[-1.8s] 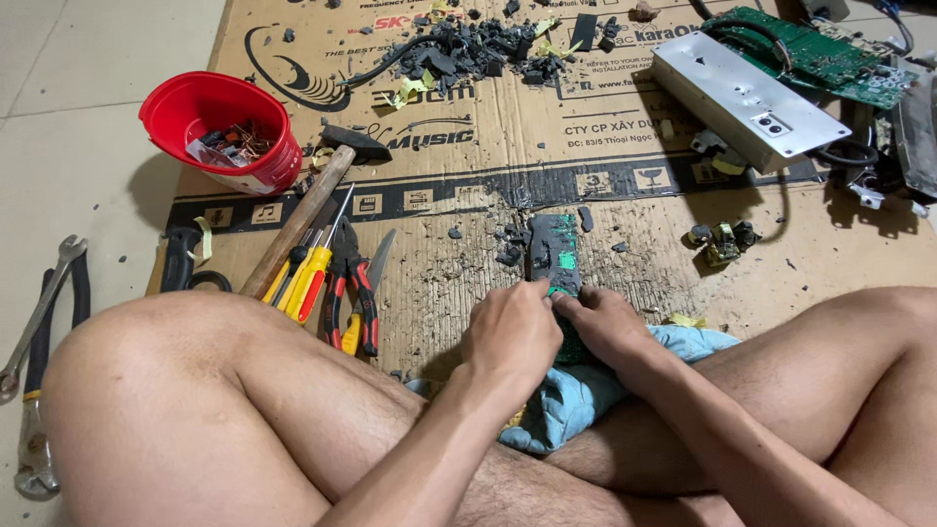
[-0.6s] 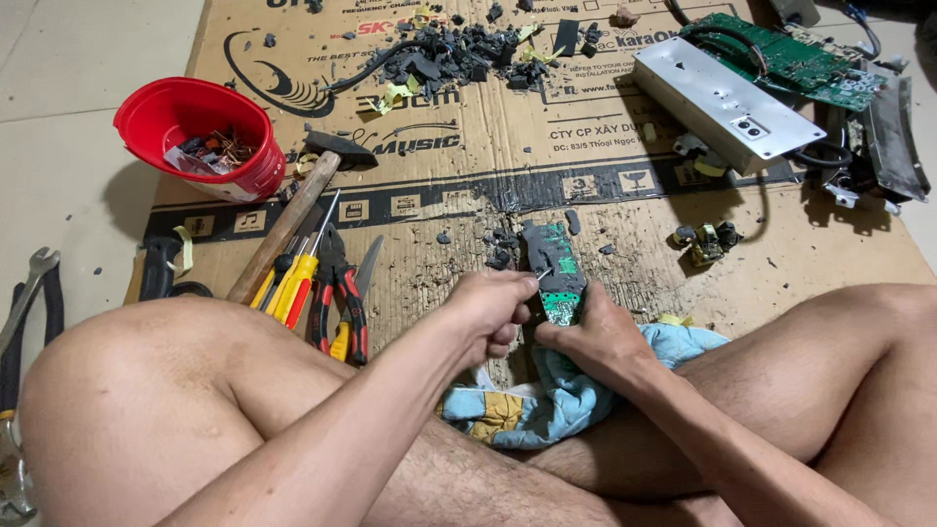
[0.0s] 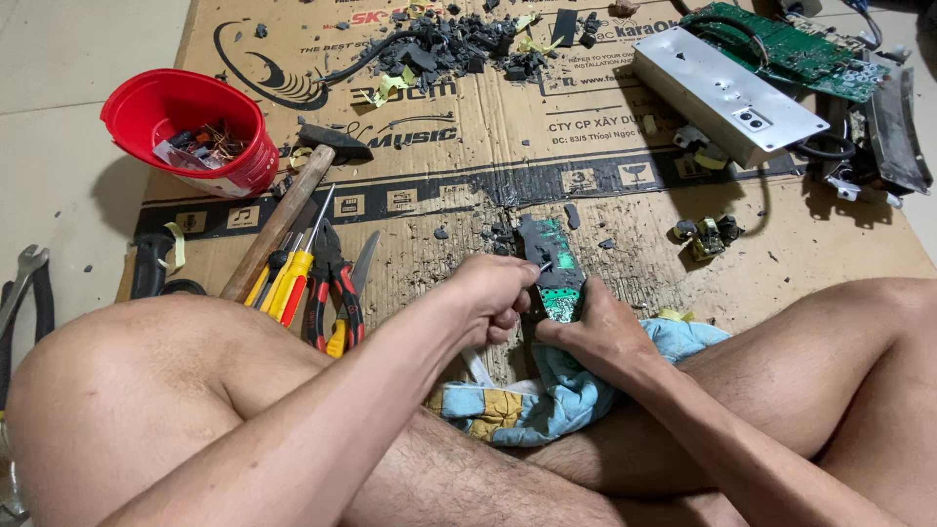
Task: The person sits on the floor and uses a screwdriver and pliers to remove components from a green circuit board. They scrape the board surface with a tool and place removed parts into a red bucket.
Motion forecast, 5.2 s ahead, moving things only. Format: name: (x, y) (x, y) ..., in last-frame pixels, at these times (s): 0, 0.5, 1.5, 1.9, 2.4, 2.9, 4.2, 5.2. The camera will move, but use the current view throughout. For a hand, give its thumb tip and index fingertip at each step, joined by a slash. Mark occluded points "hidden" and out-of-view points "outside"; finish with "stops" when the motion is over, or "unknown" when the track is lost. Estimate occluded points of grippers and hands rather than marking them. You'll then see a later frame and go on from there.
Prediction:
narrow green circuit board with grey coating: (556, 285) (556, 289) (552, 297) (546, 294) (538, 291) (540, 304) (547, 277) (591, 280)
amber-handled flathead screwdriver: (536, 271) (538, 269) hidden hidden hidden (508, 309) (452, 299) (452, 299)
red and black handled pliers: (331, 284) (331, 284) (331, 284) (331, 284) (331, 284) (331, 284) hidden (532, 298)
left hand: (529, 270)/(524, 262) (525, 286)/(534, 275) (519, 282)/(527, 264) (545, 283)/(552, 275) (513, 308)/(499, 311) (516, 326)/(500, 350) (351, 295)/(325, 259) (524, 362)/(513, 364)
right hand: (527, 332)/(575, 314) (529, 339)/(572, 321) (528, 353)/(566, 330) (533, 340)/(568, 322) (510, 320)/(565, 315) (549, 285)/(565, 297) (541, 279)/(565, 262) (612, 238)/(571, 301)

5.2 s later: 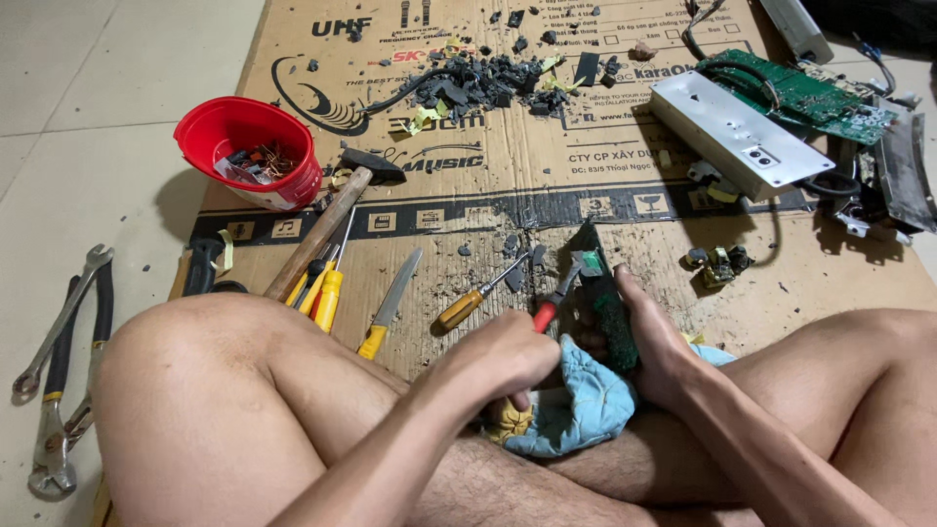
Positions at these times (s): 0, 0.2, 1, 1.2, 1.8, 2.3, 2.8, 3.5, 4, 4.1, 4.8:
narrow green circuit board with grey coating: (603, 297) (600, 296) (591, 283) (590, 282) (615, 289) (680, 277) (595, 304) (587, 303) (588, 304) (588, 303) (579, 301)
red and black handled pliers: (548, 310) (566, 314) (565, 330) (562, 329) (560, 294) (529, 319) (535, 317) (550, 341) (446, 259) (432, 251) (402, 281)
left hand: (538, 368)/(527, 372) (565, 367)/(548, 376) (584, 301)/(605, 329) (576, 302)/(599, 325) (571, 261)/(594, 290) (539, 355)/(524, 354) (538, 345)/(527, 340) (547, 355)/(533, 342) (443, 285)/(438, 279) (434, 270)/(422, 256) (431, 298)/(432, 302)
right hand: (624, 259)/(584, 316) (612, 244)/(572, 315) (573, 260)/(571, 289) (583, 270)/(572, 297) (630, 253)/(586, 287) (650, 276)/(667, 302) (628, 259)/(636, 254) (608, 293)/(605, 300) (616, 292)/(611, 306) (613, 295)/(607, 309) (595, 292)/(600, 297)

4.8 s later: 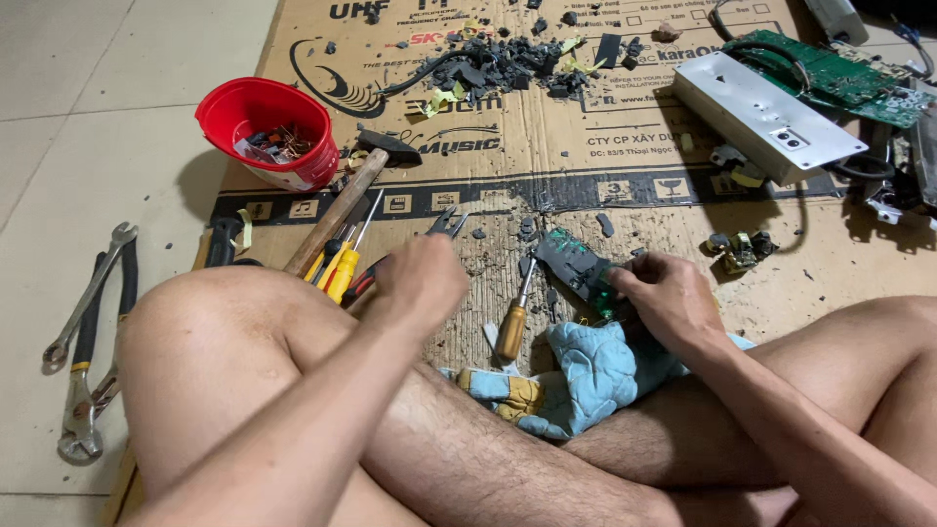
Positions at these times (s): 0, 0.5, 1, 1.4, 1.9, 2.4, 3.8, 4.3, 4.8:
red and black handled pliers: (410, 253) (410, 253) (429, 215) stops
yellow-handled knife: hidden hidden (316, 264) (481, 266) (524, 296) (553, 289) (573, 300) stops
left hand: (446, 278)/(447, 283) (401, 291)/(396, 284) (390, 235)/(373, 238) (511, 264)/(511, 272) (562, 282)/(542, 296) (583, 295)/(582, 260) (581, 306)/(588, 275) (584, 305)/(586, 274) (585, 295)/(587, 273)
right hand: (612, 275)/(617, 280) (614, 280)/(612, 300) (610, 277)/(616, 296) (607, 283)/(606, 304) (599, 277)/(595, 293) (608, 297)/(601, 297) (601, 296)/(597, 307) (599, 296)/(598, 305) (591, 300)/(594, 306)

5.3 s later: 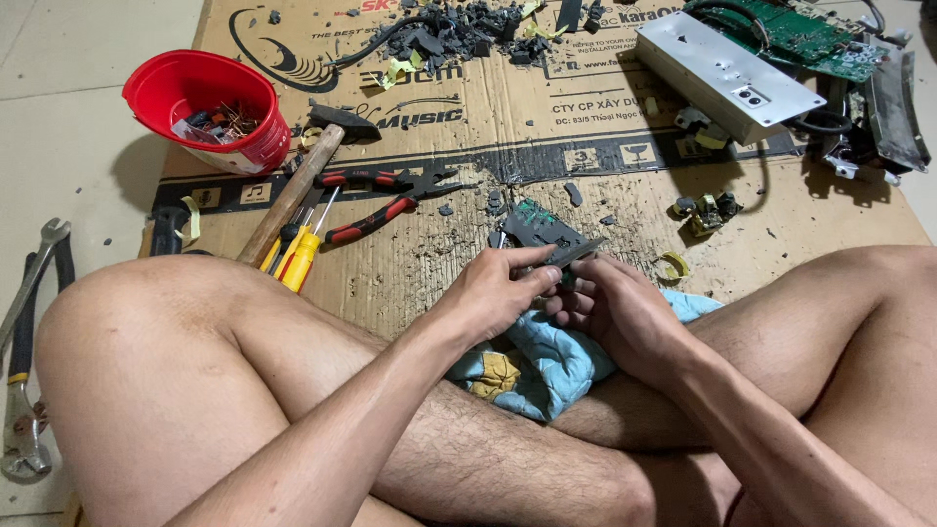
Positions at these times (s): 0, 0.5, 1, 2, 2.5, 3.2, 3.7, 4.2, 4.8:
left hand: (556, 276)/(553, 248) (552, 276)/(551, 249) (561, 276)/(559, 258) (552, 269)/(558, 245) (545, 268)/(551, 257) (556, 267)/(558, 254) (568, 270)/(565, 249) (554, 266)/(557, 249) (533, 253)/(538, 250)

